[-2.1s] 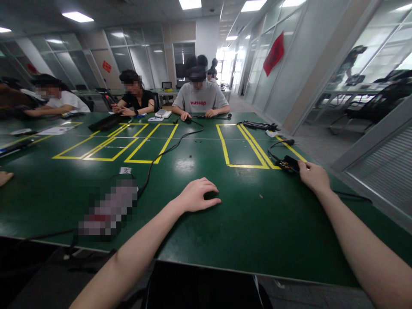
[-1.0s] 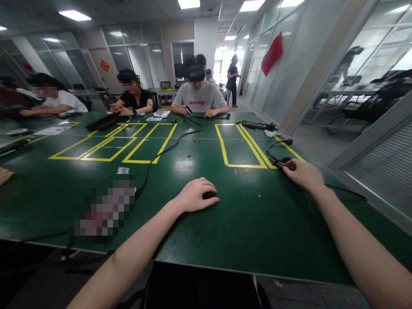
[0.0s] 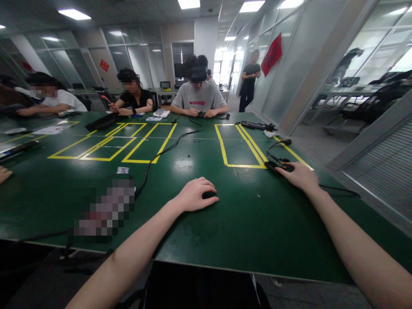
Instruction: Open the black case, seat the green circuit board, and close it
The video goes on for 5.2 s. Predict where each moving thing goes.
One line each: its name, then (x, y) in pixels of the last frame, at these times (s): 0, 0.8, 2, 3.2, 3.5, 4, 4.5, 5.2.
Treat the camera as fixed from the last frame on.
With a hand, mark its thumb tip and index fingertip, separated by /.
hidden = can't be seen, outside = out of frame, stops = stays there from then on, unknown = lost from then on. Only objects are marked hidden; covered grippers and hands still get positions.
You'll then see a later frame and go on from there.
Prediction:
green circuit board with power cord: (284, 167) (216, 193) (215, 190) (214, 184) (215, 185) (215, 190) stops
black case base: (276, 169) (212, 202) (215, 200) (215, 195) stops
black case lid: (271, 165) (207, 192) (213, 181) (215, 177) stops
left hand: (218, 200)/(217, 196) (215, 204)/(217, 187) (212, 193)/(214, 187) (202, 184)/(206, 183) (202, 183)/(205, 182) (201, 189)/(203, 189) (201, 190)/(203, 190) (202, 191)/(205, 193)
right hand: (275, 166)/(282, 165) (217, 197)/(212, 190) (218, 194)/(215, 188) (217, 189)/(212, 182) (229, 187)/(228, 187) (231, 188)/(231, 191) (230, 188)/(227, 188) (224, 197)/(227, 194)

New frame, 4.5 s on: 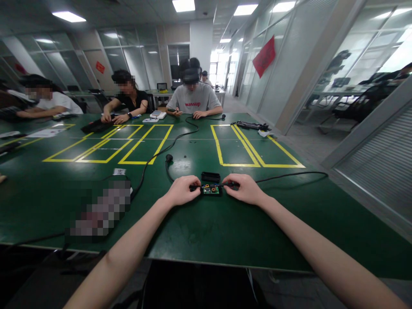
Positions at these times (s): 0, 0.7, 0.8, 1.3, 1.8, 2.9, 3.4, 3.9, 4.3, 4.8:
black case lid: (210, 176) (210, 176) (210, 176) (210, 176) (210, 176) (210, 180) (211, 183) (213, 189) stops
left hand: (197, 189)/(199, 190) (199, 191)/(201, 193) (199, 191)/(201, 194) (199, 190)/(200, 194) (197, 179)/(200, 175) (201, 182)/(203, 176) (204, 188)/(205, 181) (207, 199)/(207, 187) (209, 195)/(207, 187) (209, 194)/(211, 187)
right hand: (225, 187)/(223, 187) (220, 196)/(223, 193) (219, 195)/(225, 195) (219, 195)/(223, 196) (219, 178)/(219, 176) (218, 181)/(215, 175) (217, 184)/(215, 181) (218, 196)/(216, 188) (220, 197)/(213, 186) (215, 195)/(213, 188)

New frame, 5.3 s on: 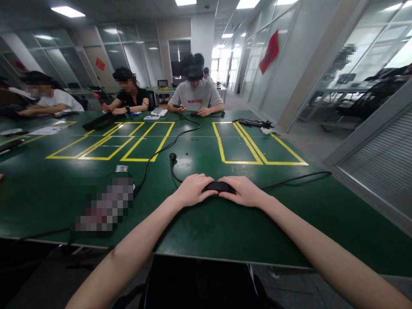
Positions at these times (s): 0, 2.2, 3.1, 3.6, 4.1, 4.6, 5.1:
green circuit board with power cord: hidden hidden (277, 161) (277, 159) (273, 162) (211, 197) (217, 186)
black case base: (218, 191) (289, 152) (273, 166) (272, 166) (267, 163) (212, 204) (214, 202)
black case lid: (218, 186) (289, 147) (271, 161) (268, 160) (263, 160) (205, 195) (207, 189)
left hand: (217, 192)/(213, 186) (214, 194)/(214, 191) (214, 194)/(214, 191) (213, 194)/(214, 192) (214, 194)/(214, 192) (218, 203)/(211, 193) (216, 204)/(217, 175)
right hand: (218, 195)/(217, 188) (278, 151)/(286, 155) (279, 159)/(284, 157) (272, 160)/(277, 156) (265, 164)/(269, 161) (215, 206)/(205, 199) (218, 191)/(211, 182)

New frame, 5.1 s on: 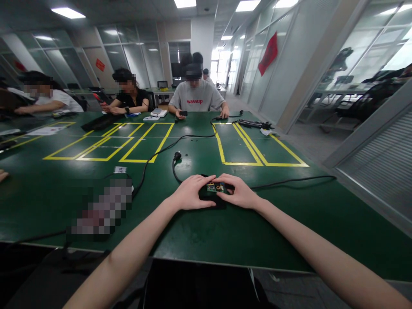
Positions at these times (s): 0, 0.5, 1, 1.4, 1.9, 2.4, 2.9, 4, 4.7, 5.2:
black case base: (213, 203) (213, 203) (214, 198) (210, 196) (212, 194) stops
black case lid: (206, 191) (206, 185) (211, 175) stops
left hand: (215, 206)/(217, 177) (213, 196)/(214, 179) (204, 185)/(205, 187) (201, 182)/(202, 185) (201, 181)/(201, 185) (201, 180)/(202, 182) (196, 186)/(198, 189) (198, 190)/(201, 191) (199, 190)/(200, 193) (198, 190)/(202, 189)
right hand: (218, 193)/(210, 184) (215, 195)/(208, 181) (217, 195)/(209, 182) (211, 194)/(208, 180) (213, 188)/(211, 181) (225, 182)/(225, 184) (226, 185)/(227, 190) (226, 191)/(224, 193) (222, 198)/(227, 196) (222, 193)/(220, 189)

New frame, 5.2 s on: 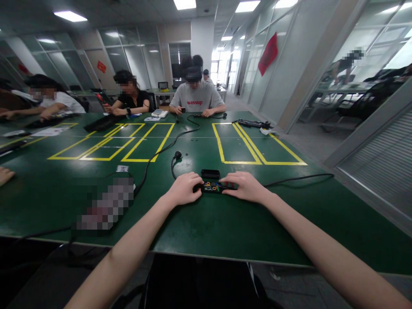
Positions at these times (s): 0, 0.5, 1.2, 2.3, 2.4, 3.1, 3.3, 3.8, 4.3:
black case lid: (210, 173) (210, 173) (210, 175) (213, 178) (213, 180) (213, 183) stops
left hand: (198, 189)/(202, 188) (200, 188)/(200, 191) (200, 179)/(200, 174) (204, 183)/(202, 179) (206, 186)/(203, 179) (209, 191)/(209, 183) (210, 190)/(208, 184) (214, 193)/(206, 189) (217, 194)/(210, 189)
right hand: (221, 191)/(220, 187) (224, 188)/(222, 192) (218, 180)/(218, 176) (220, 184)/(217, 178) (220, 187)/(217, 181) (217, 191)/(210, 183) (216, 191)/(211, 184) (216, 193)/(214, 188) (220, 191)/(214, 185)

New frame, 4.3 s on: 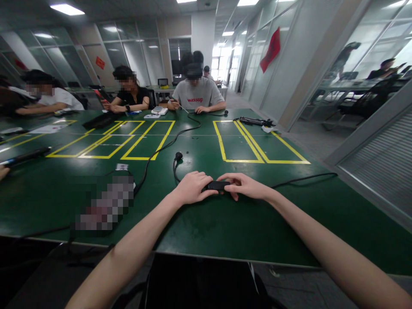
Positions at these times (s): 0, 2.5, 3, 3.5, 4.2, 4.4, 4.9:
green circuit board with power cord: hidden hidden hidden (278, 161) (213, 194) (214, 190) (213, 189)
black case base: (217, 190) hidden (281, 165) (271, 163) (212, 205) stops
black case lid: (217, 185) hidden (276, 160) (267, 160) (204, 193) (206, 191) (204, 183)
left hand: (218, 193)/(211, 187) (212, 191)/(214, 189) (212, 191)/(214, 190) (213, 191)/(215, 190) (216, 207)/(214, 187) (214, 207)/(216, 178) (204, 189)/(211, 180)

